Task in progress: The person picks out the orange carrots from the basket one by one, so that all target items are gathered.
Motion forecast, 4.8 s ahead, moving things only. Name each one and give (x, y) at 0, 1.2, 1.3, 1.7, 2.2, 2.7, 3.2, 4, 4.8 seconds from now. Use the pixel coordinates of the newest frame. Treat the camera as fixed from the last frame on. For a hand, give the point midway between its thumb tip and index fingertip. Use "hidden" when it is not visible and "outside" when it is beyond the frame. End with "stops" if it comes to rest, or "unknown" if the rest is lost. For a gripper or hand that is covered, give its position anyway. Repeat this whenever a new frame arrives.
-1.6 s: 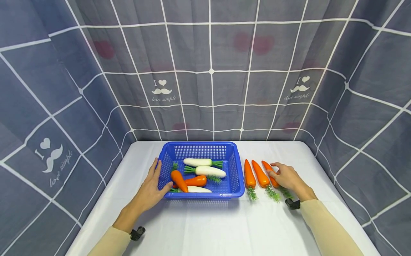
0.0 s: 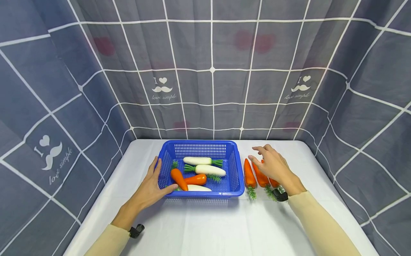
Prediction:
orange carrot: (179, 179) (179, 179) (179, 179) (179, 179) (180, 181) (181, 181) (182, 174) (188, 157) (222, 140)
right hand: (250, 154) (191, 164) (187, 166) (179, 173) (175, 180) (176, 182) (178, 177) (185, 159) (220, 141)

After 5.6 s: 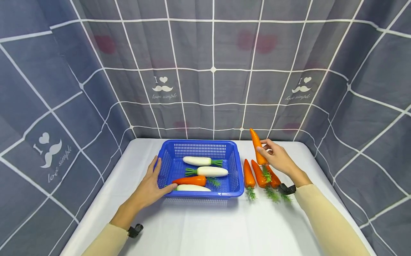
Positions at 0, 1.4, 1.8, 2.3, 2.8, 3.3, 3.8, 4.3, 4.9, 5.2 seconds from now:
orange carrot: (258, 147) (279, 173) stops
right hand: (257, 148) (278, 171) (278, 171) (279, 170) (275, 164) (258, 158) (235, 157) (214, 165) (200, 179) (196, 182)

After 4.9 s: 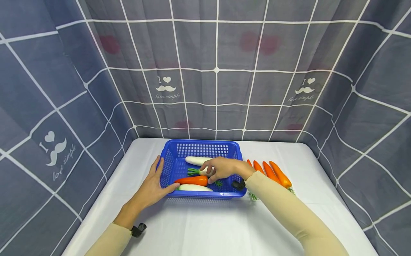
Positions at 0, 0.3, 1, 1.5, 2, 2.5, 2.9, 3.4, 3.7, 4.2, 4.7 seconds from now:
orange carrot: (194, 181) (192, 180) (191, 180) (191, 175) (197, 171) (206, 168) (219, 165) (240, 161) (253, 159) (276, 164) (287, 168)
right hand: (203, 179) (198, 182) (190, 182) (190, 178) (197, 172) (209, 169) (221, 167) (243, 163) (258, 162) (281, 165) (292, 170)

